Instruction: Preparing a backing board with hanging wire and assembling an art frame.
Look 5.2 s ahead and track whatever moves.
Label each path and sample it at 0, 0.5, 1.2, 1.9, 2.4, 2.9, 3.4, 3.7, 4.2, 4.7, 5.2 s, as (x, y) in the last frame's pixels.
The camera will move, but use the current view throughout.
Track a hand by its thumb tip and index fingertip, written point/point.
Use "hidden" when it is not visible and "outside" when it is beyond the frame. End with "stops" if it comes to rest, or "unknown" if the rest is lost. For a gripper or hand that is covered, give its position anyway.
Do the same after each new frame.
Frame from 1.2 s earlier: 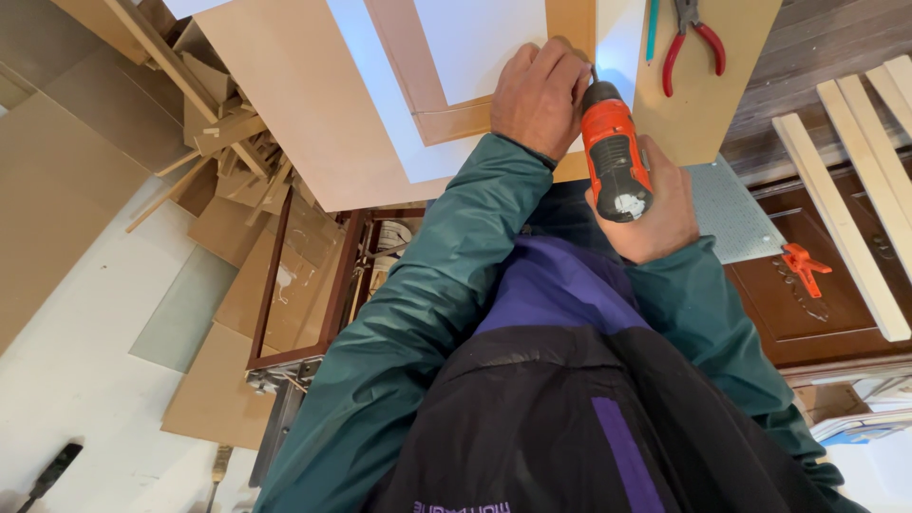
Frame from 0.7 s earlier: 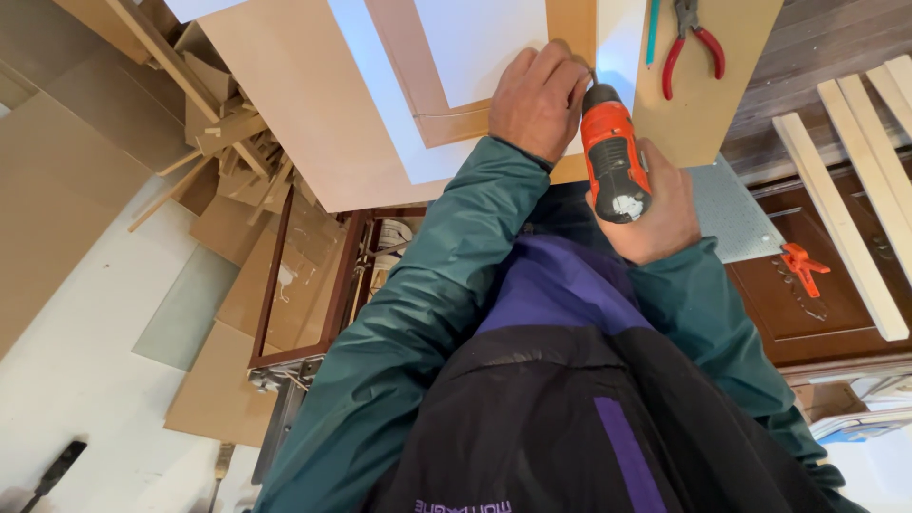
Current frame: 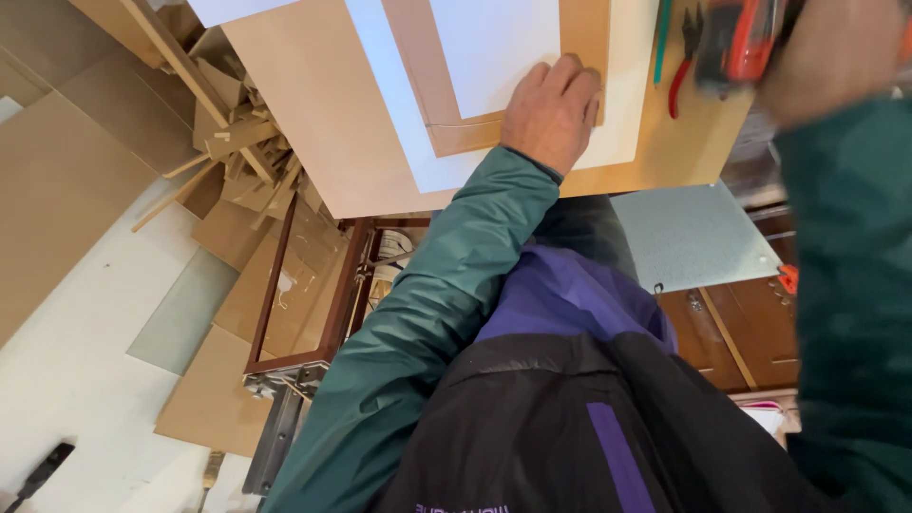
red and black cordless drill: (744, 40) (661, 141) (552, 273) stops
wooden picture frame with dog artwork: (496, 57) (495, 51) (477, 60) hidden hidden hidden (466, 136) (483, 190) (512, 72) (504, 5) outside
left hand: (592, 91)/(592, 81) (427, 124)/(415, 103) (397, 174)/(390, 132) unknown

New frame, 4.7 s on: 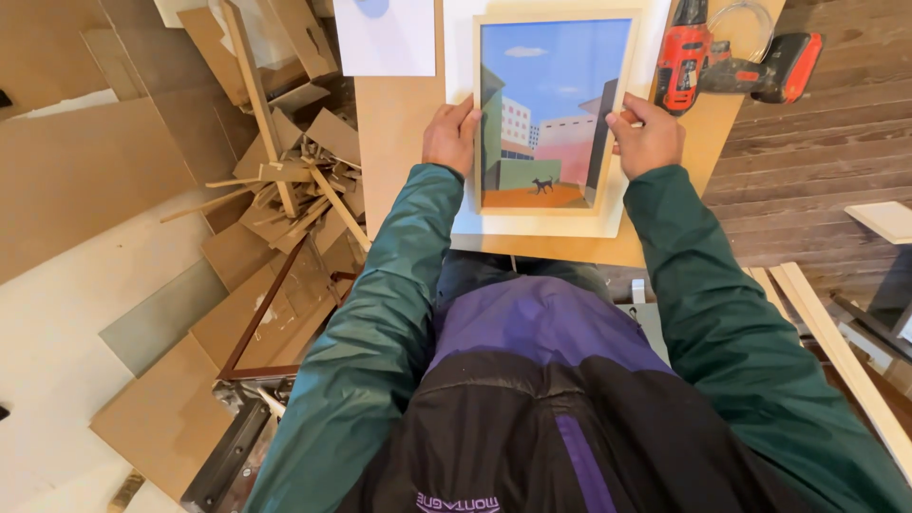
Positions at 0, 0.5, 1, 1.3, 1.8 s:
left hand: (477, 111)/(474, 93) (481, 108)/(472, 85) (480, 139)/(471, 119) (481, 201)/(473, 183) (502, 260)/(498, 238)
right hand: (610, 119)/(622, 95) (606, 116)/(621, 83) (599, 154)/(617, 123) (588, 216)/(603, 189) (551, 290)/(549, 264)

